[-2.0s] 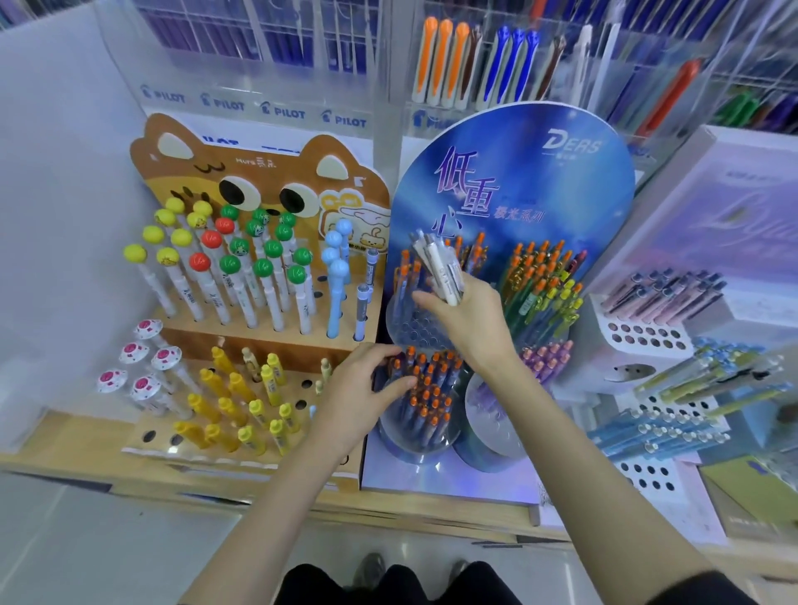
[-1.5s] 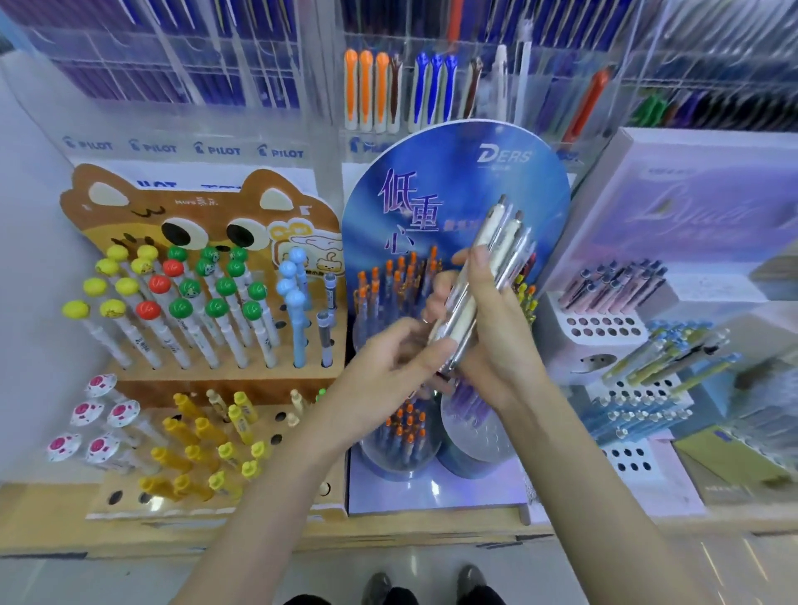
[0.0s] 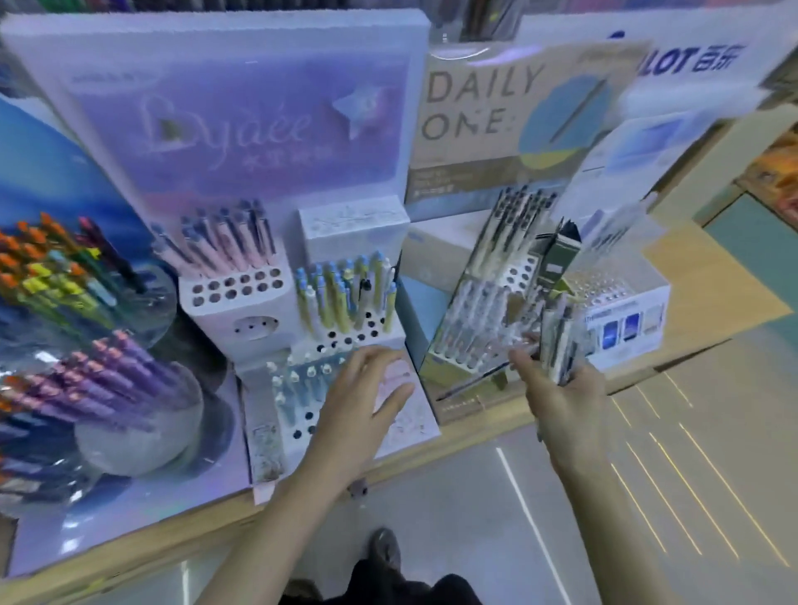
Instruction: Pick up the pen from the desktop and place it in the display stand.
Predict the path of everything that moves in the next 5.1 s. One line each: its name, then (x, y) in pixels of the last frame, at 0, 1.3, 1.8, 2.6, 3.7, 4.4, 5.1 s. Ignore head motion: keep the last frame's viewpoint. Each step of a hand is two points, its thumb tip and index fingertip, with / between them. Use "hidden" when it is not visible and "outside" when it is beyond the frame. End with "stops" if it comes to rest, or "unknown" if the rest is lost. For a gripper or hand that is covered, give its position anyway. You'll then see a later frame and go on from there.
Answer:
bunch of white and clear pens: (557, 343) (552, 298) (517, 313) (523, 307) (552, 276) (632, 197) (582, 214)
clear gel pen: (480, 378) (518, 337) hidden hidden hidden hidden hidden
white gel pen: hidden hidden hidden hidden (541, 263) (583, 228) (557, 228)
left hand: (410, 379)/(411, 354) (504, 349)/(502, 332) (509, 348)/(501, 331) (512, 342)/(498, 324) (540, 301)/(531, 302) (521, 285)/(488, 246) (514, 292)/(483, 267)
right hand: (512, 345)/(525, 365) (534, 302)/(540, 311) (508, 322)/(504, 319) (510, 327)/(510, 329) (541, 253)/(523, 252) (582, 212)/(608, 225) (546, 223)/(566, 223)

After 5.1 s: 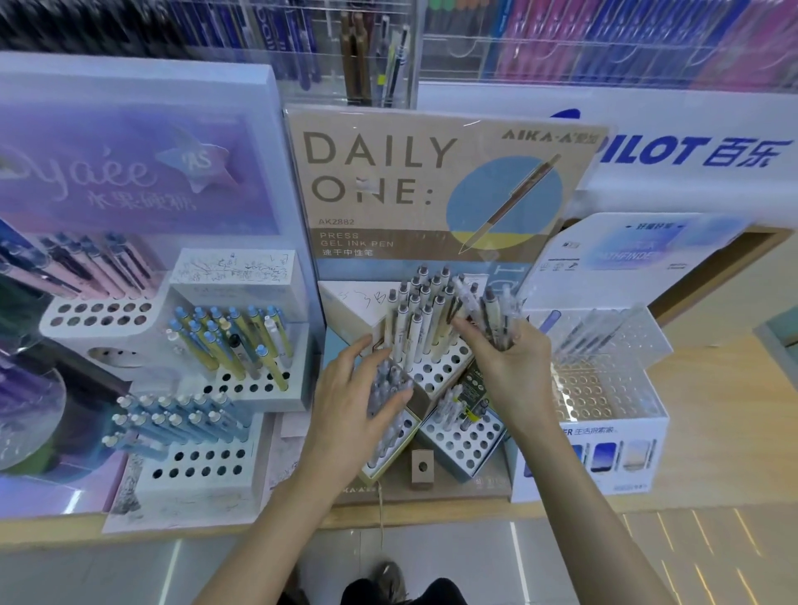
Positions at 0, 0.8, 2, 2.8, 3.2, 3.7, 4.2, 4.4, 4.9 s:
bunch of white and clear pens: (494, 318) (529, 308) (420, 374) (360, 353) (357, 352) (355, 369) (326, 407) stops
white gel pen: (451, 329) (472, 336) hidden (441, 332) (443, 332) (460, 320) hidden hidden hidden
clear gel pen: hidden hidden hidden (371, 362) (370, 364) (415, 386) (465, 400) (422, 409) (402, 420)
white gel pen: hidden hidden hidden (363, 336) (362, 341) (369, 364) (337, 402) stops
clear gel pen: hidden hidden hidden (344, 342) (342, 345) (349, 369) (317, 409) stops
left hand: (408, 387)/(390, 347) (420, 362)/(406, 335) (428, 403)/(442, 385) (365, 359)/(382, 369) (365, 363)/(378, 374) (372, 391)/(385, 385) (340, 418)/(355, 425) (341, 417)/(355, 418) (335, 422)/(352, 419)
right hand: (455, 318)/(465, 326) (502, 305)/(495, 310) (443, 337)/(438, 321) (447, 322)/(446, 296) (454, 321)/(454, 296) (438, 354)/(434, 352) (475, 379)/(480, 359) (426, 404)/(431, 390) (407, 420)/(407, 406)

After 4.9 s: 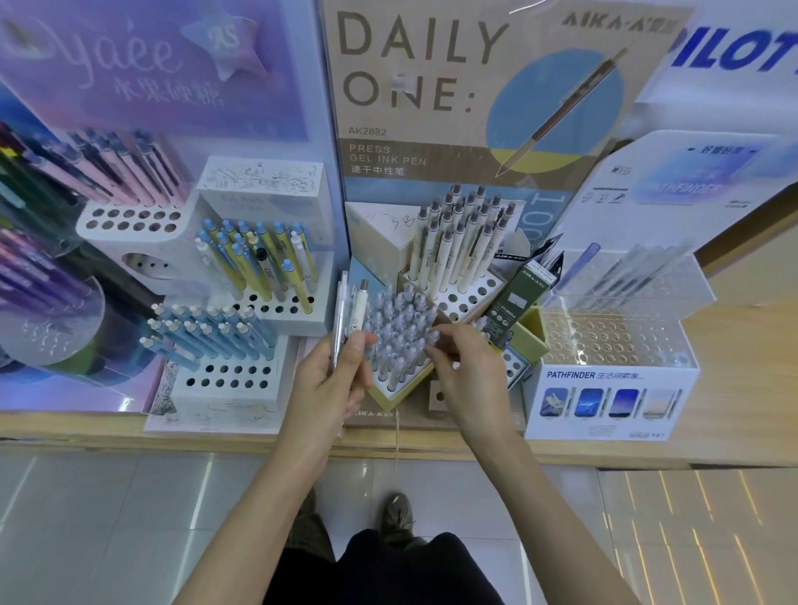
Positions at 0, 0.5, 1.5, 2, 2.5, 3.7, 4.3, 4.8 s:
white gel pen: (358, 317) (406, 331) (461, 272) (466, 265) stops
clear gel pen: (339, 321) (379, 331) (372, 298) (425, 325) (477, 328) (453, 345) (442, 341) (436, 330)
left hand: (360, 333)/(376, 335) (399, 347)/(409, 350) (366, 317)/(374, 331) (405, 328)/(438, 361) (408, 368)/(408, 318) (402, 366)/(399, 325) (424, 367)/(429, 323) (416, 370)/(425, 319)
right hand: (429, 347)/(430, 333) (419, 321)/(416, 320) (462, 250)/(471, 246) (446, 311)/(434, 303) (485, 316)/(485, 318) (453, 351)/(457, 339) (441, 342)/(445, 327) (445, 332)/(441, 307)

